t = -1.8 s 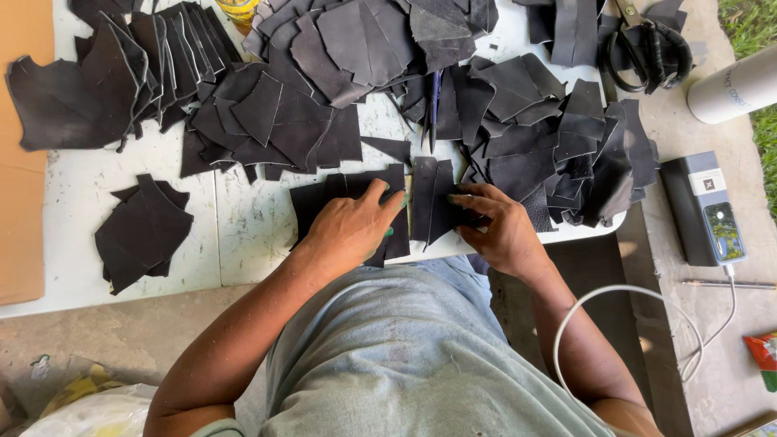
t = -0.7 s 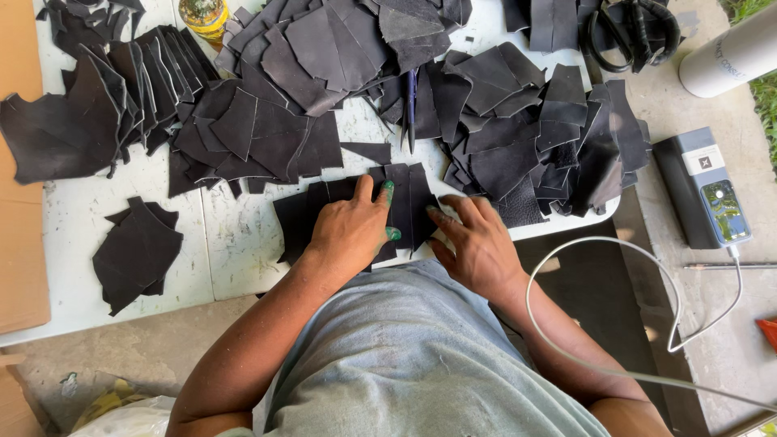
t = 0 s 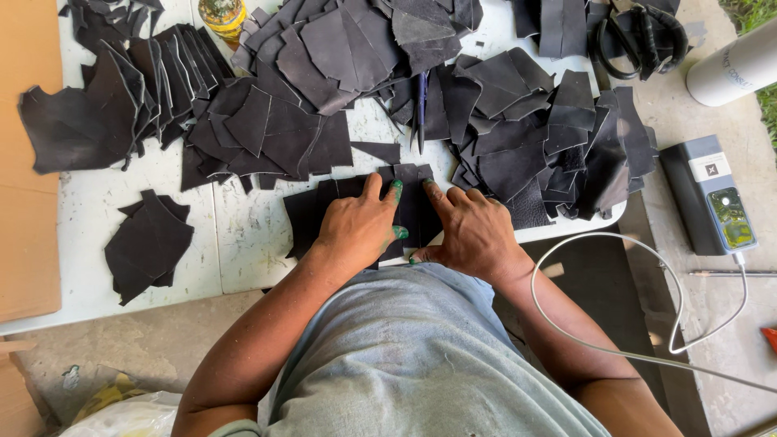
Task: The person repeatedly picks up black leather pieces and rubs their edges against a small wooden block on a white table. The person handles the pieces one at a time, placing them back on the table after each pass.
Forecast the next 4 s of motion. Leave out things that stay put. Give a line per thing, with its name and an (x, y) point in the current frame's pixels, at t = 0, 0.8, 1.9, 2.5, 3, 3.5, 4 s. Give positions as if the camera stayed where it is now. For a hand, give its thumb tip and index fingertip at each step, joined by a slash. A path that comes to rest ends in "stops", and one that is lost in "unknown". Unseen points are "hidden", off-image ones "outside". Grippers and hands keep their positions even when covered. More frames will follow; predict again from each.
black leather patchwork panel: (340, 209) (341, 208) (338, 221) (337, 222) (322, 214) (326, 211) (341, 220)
small black leather piece: (416, 204) (419, 204) (404, 209) (403, 211) (403, 207) (401, 201) (397, 204)
left hand: (393, 236)/(392, 186) (396, 236)/(391, 186) (391, 170)/(382, 163) (391, 172)/(381, 165) (279, 198)/(256, 171) (282, 226)/(268, 196) (356, 201)/(356, 167)
right hand: (415, 265)/(433, 180) (432, 230)/(437, 181) (426, 243)/(416, 221) (425, 244)/(416, 222) (428, 247)/(417, 220) (426, 242)/(419, 215) (393, 255)/(394, 196)

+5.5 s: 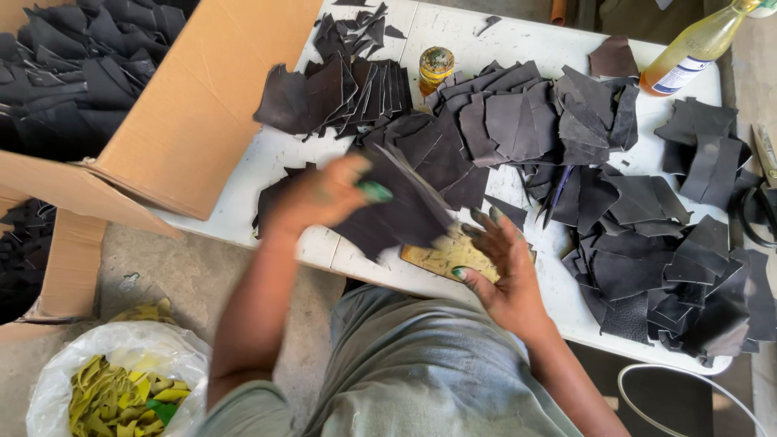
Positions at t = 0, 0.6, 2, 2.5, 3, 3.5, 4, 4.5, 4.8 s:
yellowish wooden block: (452, 257) (458, 251) (520, 243) (540, 251) stops
black leather patchwork panel: (391, 212) (308, 115) (301, 117) stops
black leather patchwork panel: (522, 121) (522, 121) (522, 121) (522, 121) (545, 122) (485, 162) (464, 234) (458, 172) (461, 246)
small stack of black leather pieces: (279, 200) (279, 200) (355, 209) (325, 224) stops
left hand: (379, 199)/(365, 187) (299, 103)/(291, 85) (358, 225)/(356, 191) (455, 185)/(449, 144) (510, 115)/(515, 91) (439, 147)/(435, 128) (424, 212)/(427, 199) (401, 166)/(401, 152) (421, 219)/(419, 205)
right hand: (472, 269)/(503, 218) (499, 258)/(504, 238) (506, 292)/(513, 249) (505, 288)/(507, 254) (505, 288)/(507, 256) (511, 272)/(529, 236) (520, 279)/(541, 229) (523, 280)/(547, 231) (527, 282)/(545, 230)

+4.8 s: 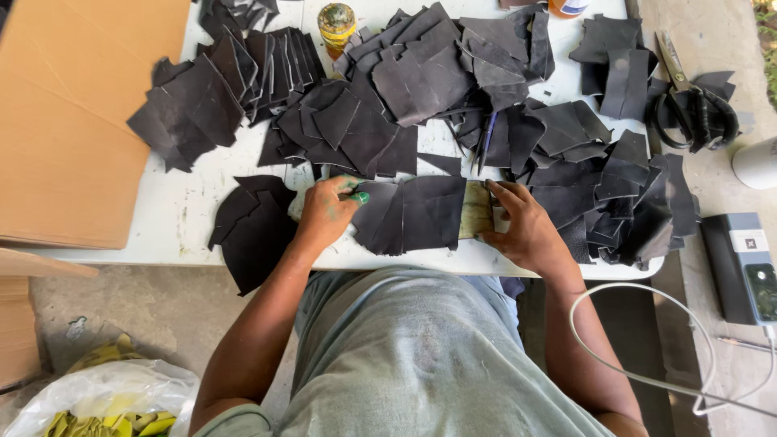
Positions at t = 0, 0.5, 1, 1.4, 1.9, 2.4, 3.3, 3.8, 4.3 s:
yellowish wooden block: (475, 211) (478, 220) (425, 215) (420, 214) (419, 214) (470, 215) stops
black leather patchwork panel: (409, 215) (408, 213) (357, 208) (373, 247) (366, 245) (400, 205) (411, 214) stops
left hand: (363, 196)/(359, 181) (359, 195)/(360, 182) (347, 178)/(360, 175) (358, 202)/(361, 184) (354, 199)/(354, 180) (351, 180)/(348, 166) (366, 183)/(362, 174) stops
right hand: (480, 238)/(488, 181) (496, 209)/(508, 179) (481, 208)/(481, 195) (469, 208)/(475, 186) (466, 208)/(469, 197) (488, 191)/(485, 167) (461, 208)/(479, 179) (452, 247)/(455, 206) (455, 247)/(461, 206)

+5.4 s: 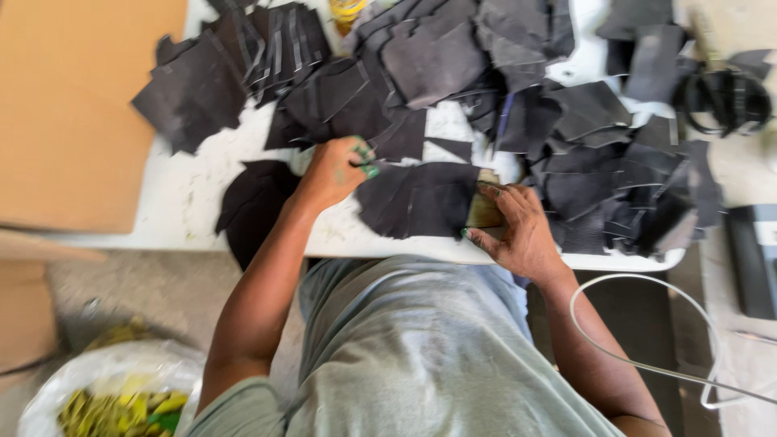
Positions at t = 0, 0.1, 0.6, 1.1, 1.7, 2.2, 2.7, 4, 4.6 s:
small black leather piece: (647, 152) (647, 152) (647, 152) (647, 152) (647, 152) (678, 134) (717, 112) (488, 209) (483, 210)
left hand: (372, 171)/(368, 158) (371, 171)/(366, 159) (371, 169)/(366, 159) (442, 200)/(454, 184) (458, 224)/(471, 194) (452, 225)/(464, 196) (454, 220)/(464, 188) (455, 218)/(473, 188) (465, 219)/(474, 190)
right hand: (472, 234)/(485, 191) (483, 227)/(493, 194) (475, 232)/(472, 200) (473, 237)/(476, 203) (491, 239)/(492, 232) (559, 217)/(564, 193) (701, 145)/(727, 141) (506, 215)/(515, 199) (503, 222)/(511, 205)

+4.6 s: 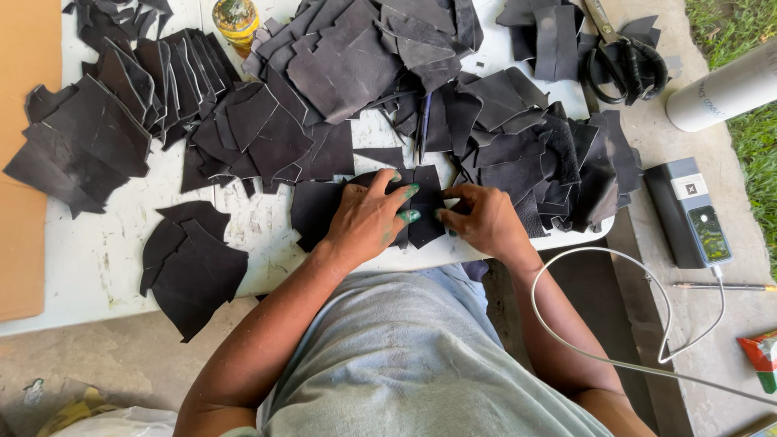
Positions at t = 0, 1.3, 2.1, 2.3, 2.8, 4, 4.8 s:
black leather patchwork panel: (342, 209) (345, 212) (358, 218) (371, 223) (397, 207) (126, 157) (99, 177)
small black leather piece: (424, 206) (423, 208) (430, 191) (437, 181) hidden hidden hidden
left hand: (407, 219)/(410, 189) (409, 221)/(413, 187) (392, 195)/(393, 172) (394, 182)/(388, 164) (391, 156)/(376, 138) (120, 128)/(75, 98) (270, 90)/(239, 52)
right hand: (443, 216)/(449, 197) (446, 243)/(445, 207) (435, 238)/(425, 198) (458, 222)/(460, 179) (449, 215)/(427, 174) (420, 224)/(422, 208) (413, 231)/(417, 223)

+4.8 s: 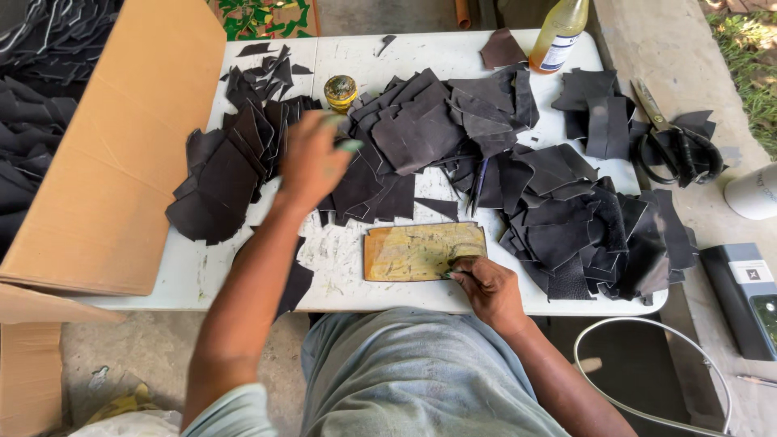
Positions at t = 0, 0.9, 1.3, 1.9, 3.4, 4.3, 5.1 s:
yellowish wooden block: (422, 252) (422, 252) (422, 252) (424, 267) (450, 209) (430, 236) (463, 251)
black leather patchwork panel: (416, 131) (427, 175) (438, 188) (363, 188) (394, 183) (357, 212) (404, 256)
left hand: (351, 148)/(334, 120) (383, 168)/(379, 145) (390, 229)/(393, 192) (342, 225)/(335, 181) (381, 241)/(387, 209) (324, 220)/(327, 219) (363, 237)/(359, 222)
right hand: (453, 276)/(458, 270) (466, 237)/(476, 212) (466, 221)/(470, 208) (454, 261)/(454, 234) (445, 233)/(443, 222) (471, 248)/(468, 234) (453, 289)/(458, 247)

